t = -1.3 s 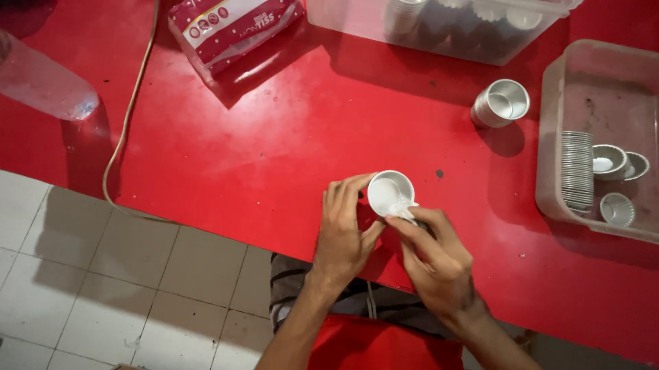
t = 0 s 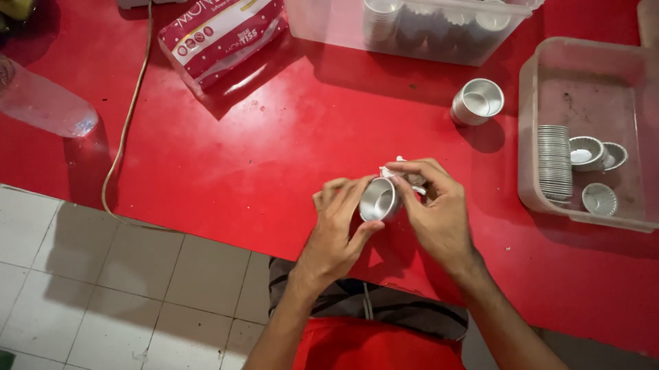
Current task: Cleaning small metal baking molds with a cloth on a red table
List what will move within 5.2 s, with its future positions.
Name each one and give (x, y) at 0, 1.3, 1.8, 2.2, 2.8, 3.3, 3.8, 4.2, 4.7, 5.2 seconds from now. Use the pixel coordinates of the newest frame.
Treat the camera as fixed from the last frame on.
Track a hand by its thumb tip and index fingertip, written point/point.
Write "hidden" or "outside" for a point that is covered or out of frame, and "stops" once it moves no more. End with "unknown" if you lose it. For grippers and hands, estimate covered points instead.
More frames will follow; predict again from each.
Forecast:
small smooth metal cup mold: (378, 199) (368, 195) (350, 195) (340, 199) (338, 206) (351, 211) (353, 220) (357, 226) (345, 210) (336, 213)
crumpled white tissue: (402, 176) (391, 197) (394, 201) (356, 215) (374, 215) (379, 202) (377, 195) (347, 211) (347, 258) (372, 206)
left hand: (384, 225)/(373, 175) (380, 217)/(364, 180) (333, 202)/(354, 185) (315, 196)/(349, 184) (307, 200)/(353, 195) (327, 201)/(361, 208) (328, 202)/(361, 194) (337, 205)/(352, 214) (316, 198)/(348, 192) (308, 204)/(342, 192)
right hand: (391, 178)/(386, 164) (392, 213)/(385, 200) (398, 213)/(390, 203) (359, 229)/(355, 223) (365, 224)/(369, 211) (377, 207)/(362, 187) (374, 202)/(374, 188) (356, 218)/(333, 213) (347, 261)/(346, 260) (362, 205)/(364, 198)

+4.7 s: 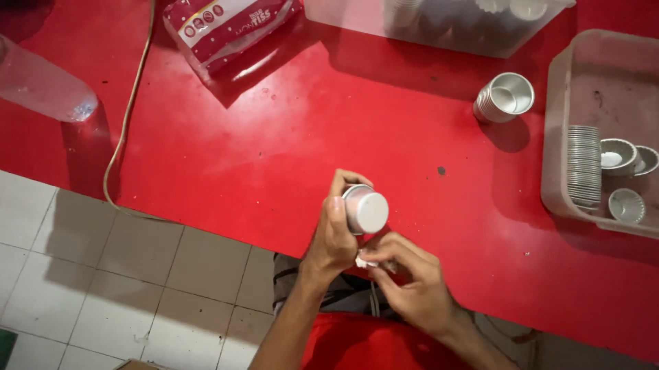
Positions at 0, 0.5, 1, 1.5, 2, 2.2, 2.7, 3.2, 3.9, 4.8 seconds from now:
small smooth metal cup mold: (366, 210) (356, 212) (354, 202) (353, 205) (349, 206) (352, 207) (356, 209) (354, 208) (347, 203) (363, 197)
crumpled white tissue: (366, 260) (393, 205) (379, 215) (373, 253) (347, 261) (398, 236) (352, 200) (402, 216) (359, 244) (438, 226)
left hand: (337, 198)/(368, 190) (327, 203)/(361, 190) (330, 194)/(352, 184) (327, 191)/(353, 186) (321, 193)/(354, 183) (324, 194)/(361, 185) (345, 195)/(367, 186) (326, 191)/(356, 190) (322, 192)/(348, 187) (350, 200)/(359, 178)
right hand: (365, 264)/(365, 262) (381, 204)/(383, 197) (377, 212)/(372, 207) (375, 254)/(368, 254) (347, 268)/(336, 262) (393, 238)/(389, 232) (362, 203)/(350, 196) (407, 220)/(393, 211) (348, 243)/(347, 243) (430, 224)/(431, 220)

